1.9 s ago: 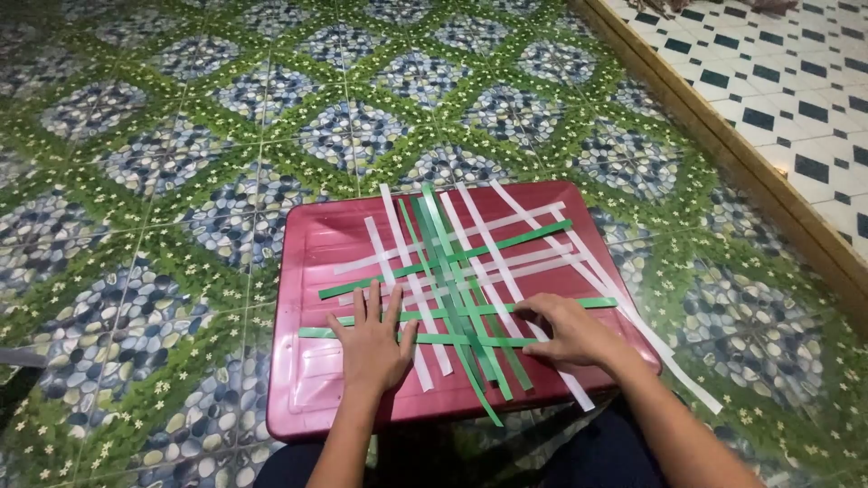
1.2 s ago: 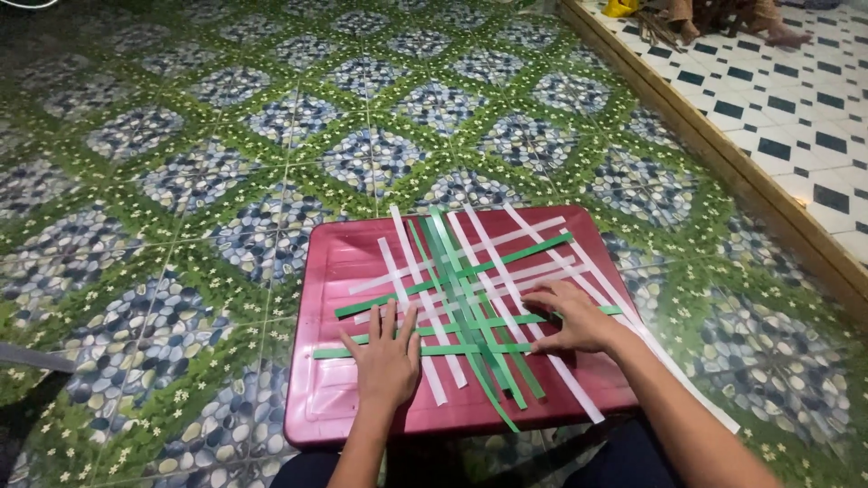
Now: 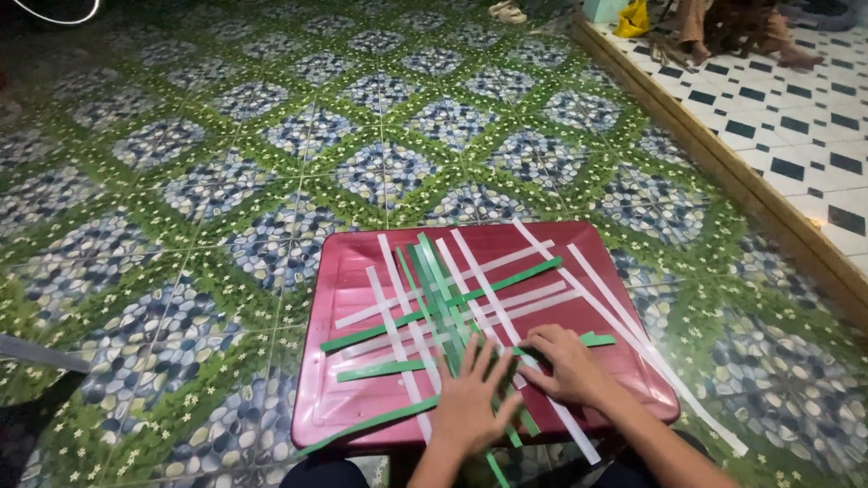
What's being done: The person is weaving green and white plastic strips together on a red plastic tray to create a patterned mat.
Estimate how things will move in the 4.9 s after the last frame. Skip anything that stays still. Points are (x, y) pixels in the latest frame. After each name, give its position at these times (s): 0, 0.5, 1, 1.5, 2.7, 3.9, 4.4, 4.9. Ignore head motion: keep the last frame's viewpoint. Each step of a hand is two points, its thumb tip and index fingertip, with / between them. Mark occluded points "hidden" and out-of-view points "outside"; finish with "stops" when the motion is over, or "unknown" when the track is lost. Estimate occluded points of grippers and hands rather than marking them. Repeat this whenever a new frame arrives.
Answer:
left hand: (526, 392)/(512, 346) (551, 445)/(537, 394) (535, 432)/(523, 422) (537, 433)/(536, 398) (539, 434)/(533, 406) (538, 430)/(527, 382) (538, 430)/(525, 383) (535, 426)/(528, 409)
right hand: (518, 368)/(519, 346) (515, 369)/(518, 352) (475, 388)/(471, 381) (473, 375)/(469, 371) (481, 365)/(476, 349) (532, 370)/(523, 350) (528, 369)/(510, 349) (513, 352)/(504, 349)

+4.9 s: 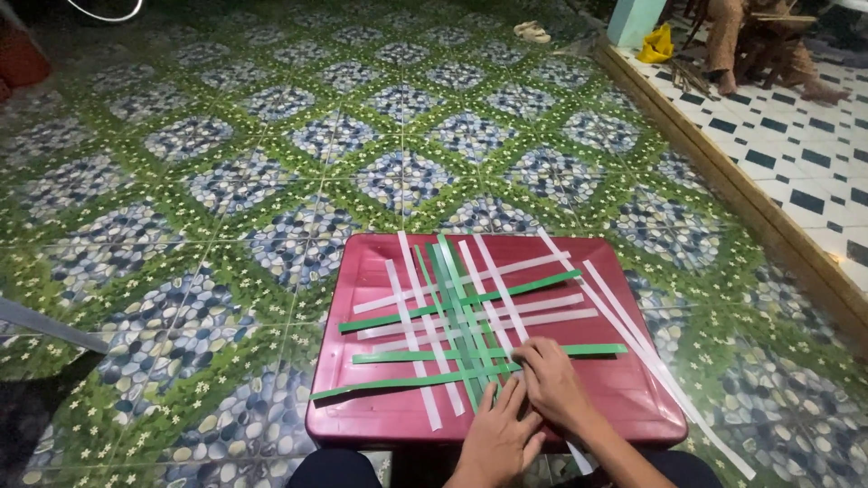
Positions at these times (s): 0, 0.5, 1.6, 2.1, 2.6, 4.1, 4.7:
left hand: (544, 434)/(537, 417) (542, 440)/(531, 435) (546, 434)/(537, 421) (547, 439)/(541, 419) (545, 441)/(536, 425) (548, 435)/(550, 408) (547, 437)/(536, 426)
right hand: (525, 361)/(516, 357) (480, 363)/(475, 369) (471, 337)/(466, 324) (475, 341)/(476, 343) (461, 341)/(454, 339) (471, 335)/(462, 330) (457, 352)/(459, 345)

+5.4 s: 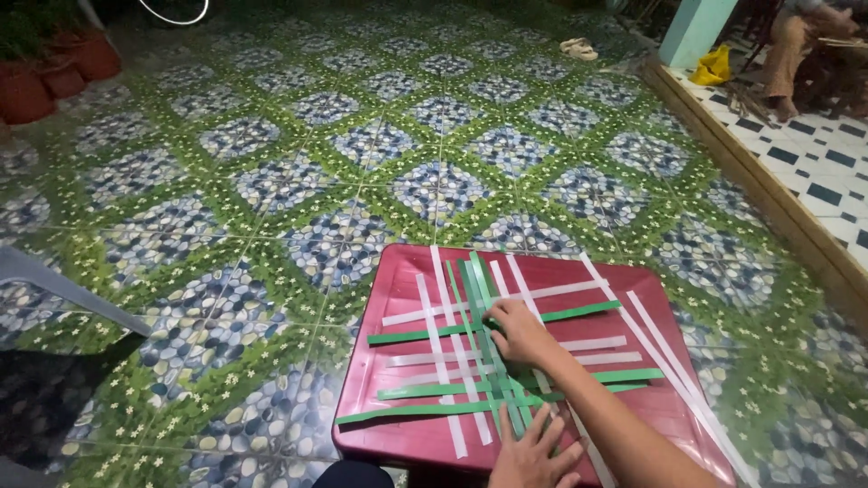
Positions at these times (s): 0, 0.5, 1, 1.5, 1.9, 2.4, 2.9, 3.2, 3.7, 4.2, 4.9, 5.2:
woven mat of green and white strips: (491, 357) (492, 355) (493, 356) (490, 357) (490, 357) (490, 356) (492, 355) (495, 359) (498, 375) stops
left hand: (581, 475)/(583, 447) (576, 470)/(582, 446) (580, 481)/(587, 446) (591, 477)/(581, 439) (581, 483)/(584, 442) outside/(585, 444) (571, 475)/(575, 447) (580, 471)/(592, 440) outside/(576, 450) (525, 368)/(510, 329) (519, 378)/(507, 342) (518, 377)/(509, 342)
right hand: (489, 333)/(484, 320) (487, 342)/(481, 328) (488, 343)/(484, 332) (480, 314)/(483, 306) (488, 321)/(485, 316) (490, 326)/(486, 321) (487, 332)/(487, 320) (513, 334)/(510, 307) (525, 353)/(527, 325) (560, 386)/(559, 363) (542, 386)/(539, 362) (542, 390)/(542, 364)

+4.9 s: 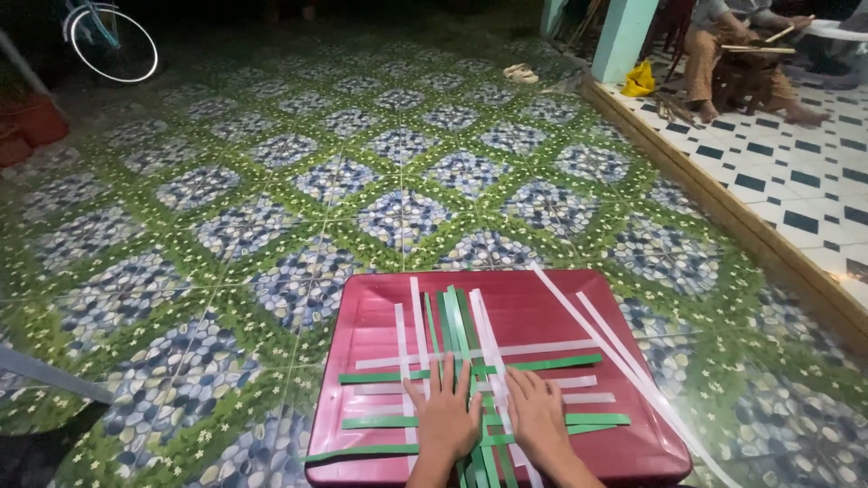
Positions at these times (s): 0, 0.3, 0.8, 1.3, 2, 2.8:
left hand: (481, 392)/(467, 359) (480, 391)/(470, 359) (498, 438)/(498, 402) (496, 431)/(466, 397) (477, 458)/(452, 428) (481, 459)/(457, 442)
right hand: (508, 397)/(504, 374) (508, 401)/(506, 376) (505, 417)/(513, 413) (495, 411)/(510, 415) (400, 441)/(386, 431) (426, 421)/(390, 413)

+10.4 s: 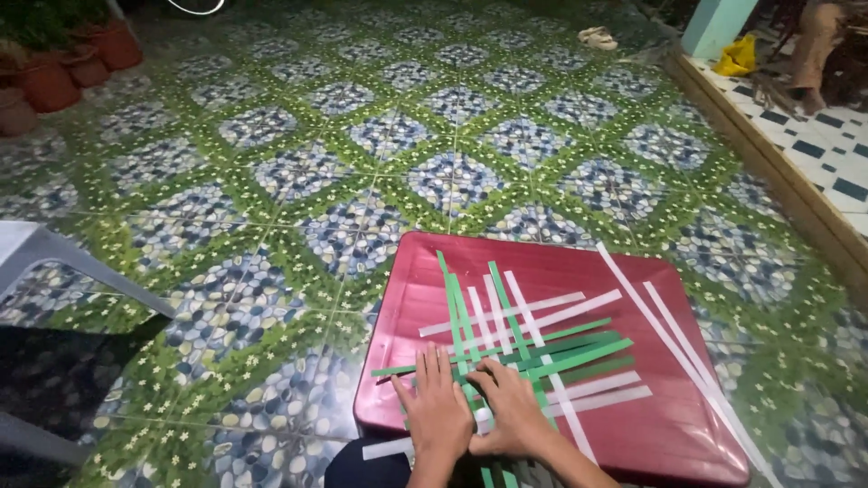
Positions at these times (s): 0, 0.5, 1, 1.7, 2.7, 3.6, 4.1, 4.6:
right hand: (464, 447)/(465, 380) (471, 443)/(466, 382) (505, 404)/(500, 380) (492, 363)/(485, 343) (480, 338)/(473, 322) (524, 324)/(524, 315) (539, 328)/(539, 311) (529, 330)/(521, 316)

